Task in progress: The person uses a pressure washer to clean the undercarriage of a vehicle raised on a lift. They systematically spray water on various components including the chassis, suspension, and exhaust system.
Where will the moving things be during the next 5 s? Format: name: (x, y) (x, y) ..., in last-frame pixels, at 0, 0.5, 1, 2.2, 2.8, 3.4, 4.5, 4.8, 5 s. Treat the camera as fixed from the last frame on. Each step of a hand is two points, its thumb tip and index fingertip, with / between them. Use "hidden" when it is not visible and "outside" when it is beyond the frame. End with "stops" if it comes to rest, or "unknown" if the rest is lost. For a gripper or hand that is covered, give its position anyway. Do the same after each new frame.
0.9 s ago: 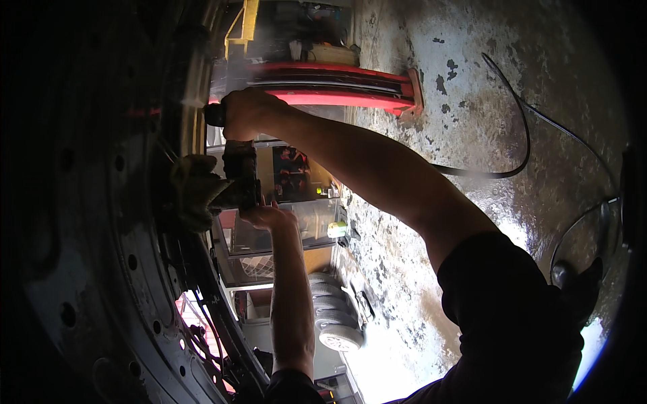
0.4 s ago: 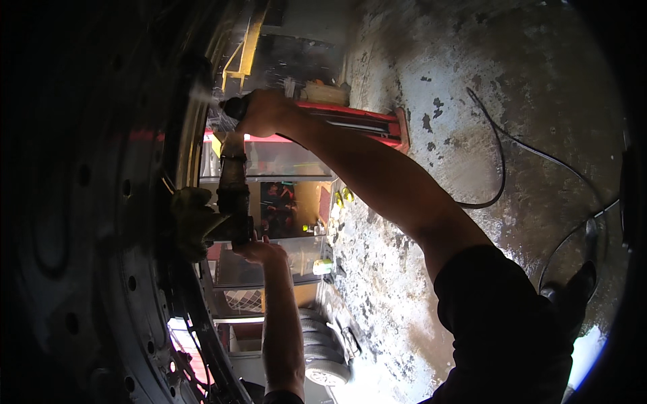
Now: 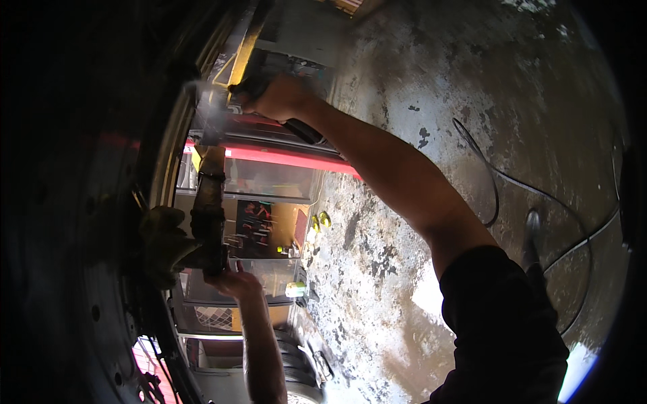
black pressure washer spray gun with hose: (265, 101) (295, 66) (199, 134) (257, 43) (317, 50) (533, 234) (563, 211) (560, 240) (549, 299)
left hand: (202, 269)/(203, 258) (200, 304)/(205, 281) (207, 285)/(208, 272) (209, 295)/(212, 280) (209, 286)/(208, 270) (196, 271)/(202, 255) (374, 274)/(369, 269) (386, 288)/(378, 281) (411, 307)/(396, 291)
right hand: (245, 111)/(266, 109) (271, 65)/(275, 67) (206, 152)/(204, 131) (235, 47)/(254, 44) (292, 57)/(298, 43) (519, 264)/(525, 230) (557, 241)/(557, 201) (552, 284)/(559, 237) (536, 330)/(551, 283)

